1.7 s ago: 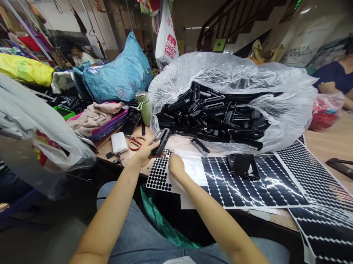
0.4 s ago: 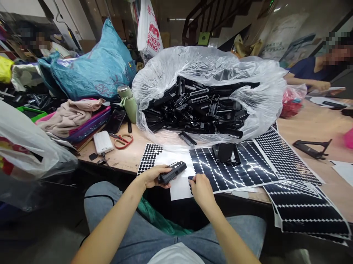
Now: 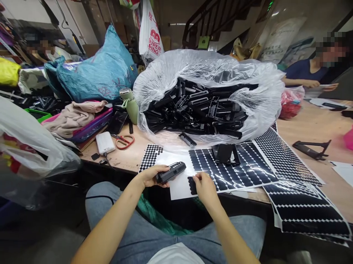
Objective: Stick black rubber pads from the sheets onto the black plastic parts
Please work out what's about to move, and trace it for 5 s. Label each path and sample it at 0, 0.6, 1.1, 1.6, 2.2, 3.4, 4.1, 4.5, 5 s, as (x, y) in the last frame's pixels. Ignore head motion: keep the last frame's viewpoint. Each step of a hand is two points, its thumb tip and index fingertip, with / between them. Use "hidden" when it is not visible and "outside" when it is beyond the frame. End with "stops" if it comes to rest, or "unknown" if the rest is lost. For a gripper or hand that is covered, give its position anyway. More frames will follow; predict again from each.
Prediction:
black plastic part: (171, 172) (173, 178) (174, 180) (174, 179) (177, 181) (178, 170) (180, 173) (182, 169) (184, 170)
left hand: (170, 168)/(174, 170) (170, 173)/(180, 174) (171, 175)/(181, 176) (172, 174)/(181, 175) (175, 175)/(183, 176) (178, 165)/(183, 166) (181, 169)/(182, 168) (180, 165)/(182, 165) (183, 167)/(180, 165)
right hand: (196, 175)/(195, 179) (192, 172)/(198, 169) (191, 174)/(198, 173) (193, 173)/(199, 173) (197, 173)/(202, 174) (200, 167)/(196, 162) (200, 170)/(199, 175) (203, 174)/(201, 179) (204, 181)/(199, 185)

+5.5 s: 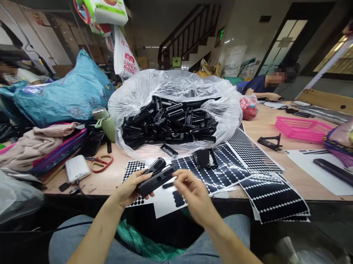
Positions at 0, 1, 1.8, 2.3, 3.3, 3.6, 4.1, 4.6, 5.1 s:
black plastic part: (155, 178) (160, 187) (162, 189) (163, 189) hidden hidden hidden hidden hidden
black plastic part: (169, 150) (169, 150) (169, 150) (169, 150) (140, 164) (127, 187) (125, 187) (133, 186) (152, 185)
left hand: (154, 174)/(153, 175) (158, 182)/(162, 183) (159, 183)/(163, 184) (160, 183)/(164, 182) (131, 180)/(124, 163) (123, 184)/(120, 184) (124, 185)/(123, 181) (134, 185)/(131, 180) (148, 184)/(146, 181)
right hand: (176, 184)/(177, 189) (178, 180)/(181, 186) (180, 181)/(181, 185) (172, 184)/(184, 174) (149, 164)/(146, 162) (142, 168)/(142, 169) (138, 176)/(138, 180) (144, 181)/(145, 184) (173, 186)/(179, 185)

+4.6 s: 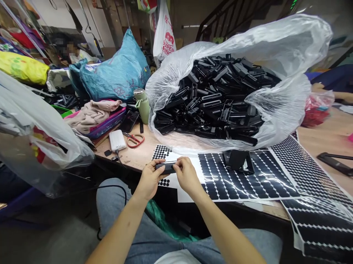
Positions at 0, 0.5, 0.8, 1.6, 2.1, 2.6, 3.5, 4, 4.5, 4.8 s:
black plastic part: (167, 167) (182, 170) (186, 170) (186, 171) (192, 176) (195, 178) (193, 181) hidden hidden hidden
black plastic part: hidden hidden hidden hidden hidden hidden hidden hidden (172, 133) (178, 150)
left hand: (167, 166)/(164, 161) (178, 168)/(175, 165) (181, 170)/(178, 166) (181, 169)/(179, 167) (182, 173)/(181, 169) (186, 176)/(186, 171) (186, 179)/(184, 175) (169, 132)/(167, 122) (166, 125)/(170, 122) (167, 145)/(169, 140)
right hand: (176, 165)/(176, 168) (200, 177)/(205, 177) (206, 184)/(207, 183) (203, 185)/(205, 184) (209, 175)/(209, 179) (208, 176)/(210, 181) (208, 178)/(211, 177) (183, 221)/(182, 203) (182, 196)/(180, 194) (173, 161)/(172, 161)

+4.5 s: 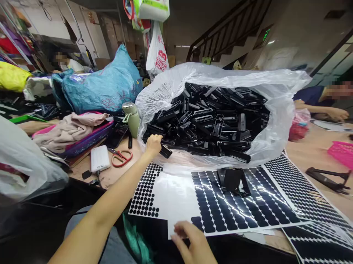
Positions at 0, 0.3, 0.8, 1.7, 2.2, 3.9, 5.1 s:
black plastic part: (164, 151) (170, 171) (161, 165) (167, 184) (169, 185) (218, 144) (185, 198)
black plastic part: hidden (166, 161) (158, 159) (160, 169) stops
left hand: (158, 142)/(163, 138) (158, 165)/(161, 159) (153, 167)/(153, 169) (164, 176)/(165, 181) (167, 178)/(167, 183) (213, 143)/(211, 155) (182, 186)/(184, 195)
right hand: (175, 236)/(173, 233) (165, 185)/(164, 184) (159, 175)/(159, 174) (178, 178)/(178, 183) (180, 182)/(180, 187) (197, 166)/(197, 168) (196, 202)/(194, 211)

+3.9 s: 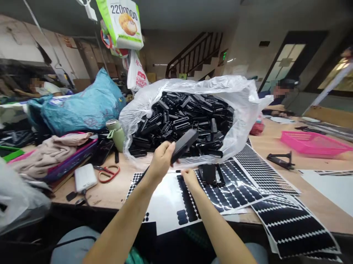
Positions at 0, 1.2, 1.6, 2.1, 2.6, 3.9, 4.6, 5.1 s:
black plastic part: (183, 144) (167, 192) (172, 198) (173, 201) (175, 230) hidden hidden hidden
black plastic part: (148, 176) (148, 176) (148, 176) (148, 176) (148, 176) (156, 188) (161, 193) (160, 205)
left hand: (179, 144)/(180, 153) (165, 184)/(167, 191) (171, 189)/(173, 196) (172, 191)/(174, 198) (173, 219)/(171, 233) (155, 180)/(157, 186) (161, 185)/(162, 191) (157, 197)/(156, 202)
right hand: (181, 168)/(182, 171) (174, 192)/(174, 200) (177, 198)/(178, 206) (179, 200)/(180, 209) (180, 205)/(187, 205) (168, 179)/(168, 183) (170, 184)/(170, 184) (180, 178)/(183, 180)

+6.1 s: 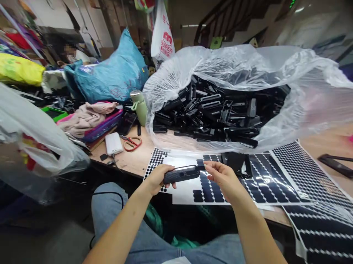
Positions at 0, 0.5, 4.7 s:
black plastic part: (181, 174) (191, 185) hidden
black rubber pad strip: (201, 168) (202, 181) hidden
left hand: (175, 165)/(177, 173) (186, 176)/(186, 185) unknown
right hand: (204, 164)/(206, 169) (208, 180)/(210, 186) unknown

